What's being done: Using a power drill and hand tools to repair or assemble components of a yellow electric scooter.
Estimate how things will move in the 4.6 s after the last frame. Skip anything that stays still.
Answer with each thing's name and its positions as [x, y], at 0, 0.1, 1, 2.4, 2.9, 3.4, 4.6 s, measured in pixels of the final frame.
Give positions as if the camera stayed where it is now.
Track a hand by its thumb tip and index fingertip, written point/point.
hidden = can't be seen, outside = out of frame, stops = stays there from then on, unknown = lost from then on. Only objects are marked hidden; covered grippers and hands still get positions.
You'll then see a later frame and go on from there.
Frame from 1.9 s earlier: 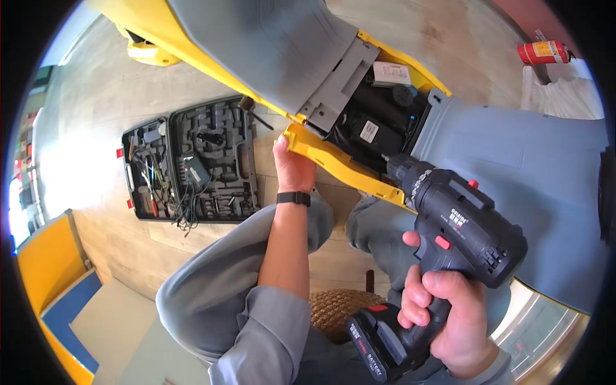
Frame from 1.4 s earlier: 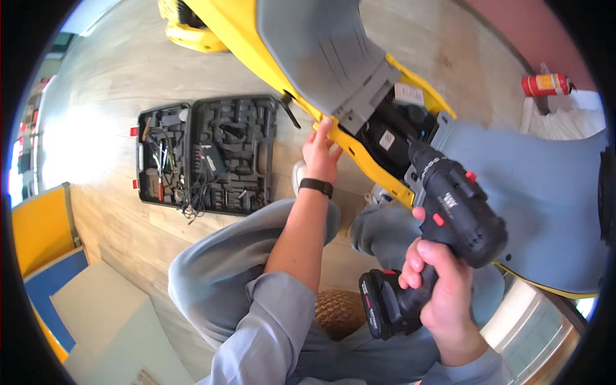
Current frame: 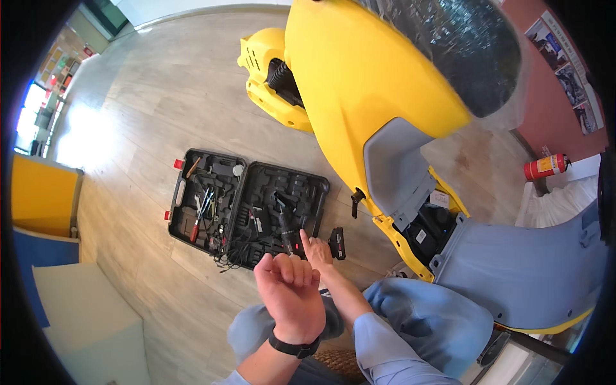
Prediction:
yellow scooter side trim panel: [404, 250] [404, 250] [423, 252] [418, 250] [423, 247] [421, 247] [427, 252]
left hand: [270, 254]/[285, 282] [274, 247]/[287, 276] [401, 228]/[393, 233] [391, 238]/[388, 234] [391, 230]/[385, 226] [384, 227]/[384, 221] [379, 230]/[379, 223]
right hand: [310, 247]/[303, 228] [310, 244]/[303, 227] [411, 253]/[411, 249] [401, 247]/[415, 222] [406, 239]/[413, 225] [398, 241]/[412, 225] [403, 249]/[416, 221]

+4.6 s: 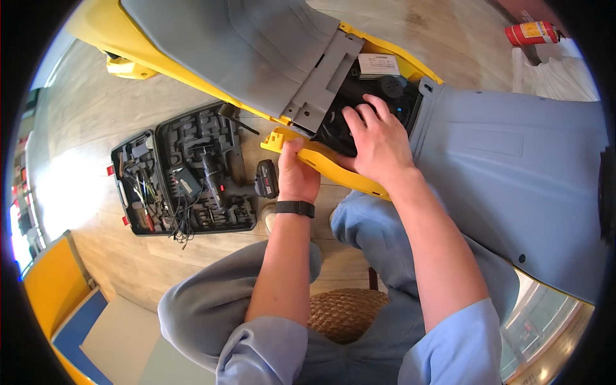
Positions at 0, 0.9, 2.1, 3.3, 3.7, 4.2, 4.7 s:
yellow scooter side trim panel: [334, 170] [323, 169] [334, 172] [311, 162] [315, 161] [321, 158] [334, 158]
left hand: [296, 140]/[298, 130] [303, 143]/[300, 130] [301, 140]/[304, 124] [310, 140]/[308, 132] [306, 136]/[308, 129] [301, 136]/[305, 125] [266, 125]/[293, 117]
right hand: [345, 154]/[347, 109] [347, 151]/[353, 106] [360, 146]/[360, 109] [327, 158]/[318, 134] [322, 156]/[317, 132] [321, 160]/[313, 140] [311, 160]/[308, 144]

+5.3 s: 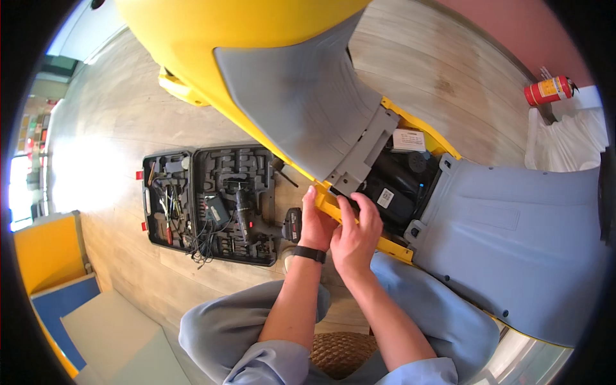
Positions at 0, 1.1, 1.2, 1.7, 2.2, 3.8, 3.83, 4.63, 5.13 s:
black cordless power drill: [252, 221] [252, 221] [252, 221] [252, 221] [252, 221] [260, 218] [261, 217] [276, 294] outside
left hand: [308, 187]/[332, 184] [311, 182]/[328, 178] [310, 181]/[327, 178] [307, 177]/[323, 177] [269, 175]/[278, 178] [258, 223]/[255, 223] [260, 223]/[257, 223] [273, 277]/[271, 273] [325, 347]/[323, 328]
right hand: [345, 223]/[345, 199] [381, 201]/[384, 195] [414, 187]/[417, 182] [423, 191]/[426, 191] [266, 335]/[267, 332] [296, 344]/[294, 341] [296, 343]/[294, 340] [352, 300]/[349, 260] [397, 353]/[413, 336]

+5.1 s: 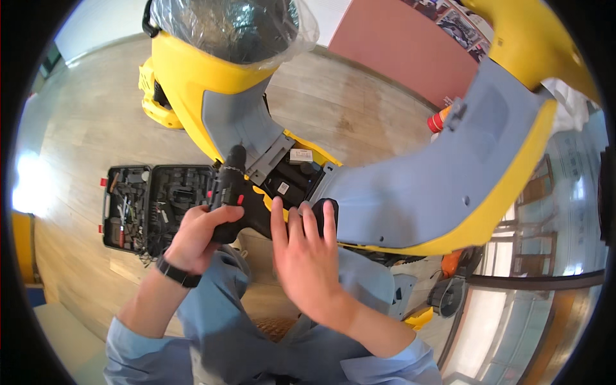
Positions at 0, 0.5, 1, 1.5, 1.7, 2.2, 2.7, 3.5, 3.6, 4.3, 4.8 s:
black cordless power drill: [241, 202] [187, 193] [172, 226] [183, 225] [175, 228] [182, 226] [182, 204] [276, 146] [274, 147] [289, 137] [285, 137]
left hand: [236, 212]/[237, 211] [166, 198]/[170, 198] [165, 237]/[167, 235] [181, 235]/[184, 236] [178, 240]/[178, 241] [175, 237]/[176, 238] [171, 229]/[164, 208] [373, 179]/[362, 172] [373, 186]/[361, 181] [376, 186]/[371, 185] [374, 183]/[371, 180]
right hand: [286, 239]/[282, 200] [204, 271]/[197, 242] [231, 285]/[225, 268] [237, 290]/[240, 272] [243, 285]/[241, 269] [256, 248]/[257, 240] [221, 230]/[213, 182] [283, 186]/[285, 132] [281, 185]/[281, 130] [285, 165]/[289, 121] [287, 167]/[289, 119]

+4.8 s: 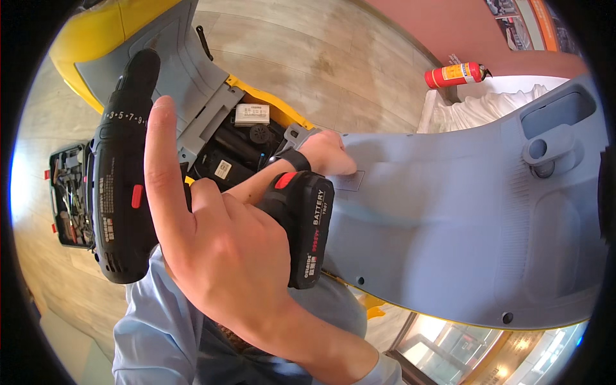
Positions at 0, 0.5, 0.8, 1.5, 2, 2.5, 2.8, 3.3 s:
black cordless power drill: [142, 193] [158, 189] [155, 185] [146, 184] [101, 218] [115, 201] [129, 203] [120, 203]
left hand: [361, 175]/[356, 165] [360, 184]/[368, 167] [364, 184]/[369, 171] [321, 168]/[323, 166] [169, 207]/[154, 177] [310, 173]/[317, 165] [314, 170]/[308, 168] [322, 180]/[315, 182]
right hand: [192, 203]/[170, 109] [199, 202]/[187, 109] [212, 194]/[184, 102] [179, 205]/[185, 109] [148, 223]/[135, 136] [145, 226]/[145, 134] [146, 230]/[162, 135] [152, 222]/[169, 149]

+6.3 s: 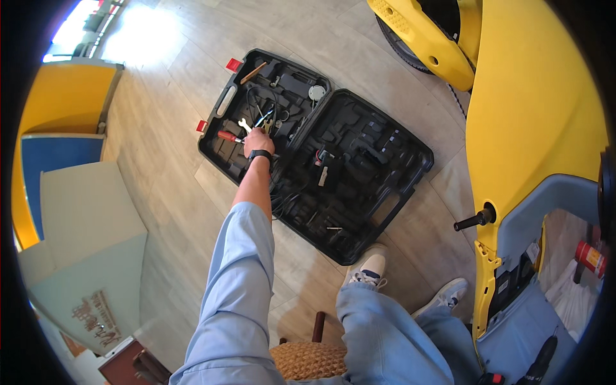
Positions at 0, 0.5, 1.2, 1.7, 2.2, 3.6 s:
small gold open-end wrench: [248, 131] [249, 132] [430, 365] [517, 308] stops
left hand: [266, 133]/[262, 130] [269, 137]/[264, 136] [431, 367]/[434, 365] [520, 294]/[518, 293] [522, 304]/[517, 306] [519, 309]/[514, 304]

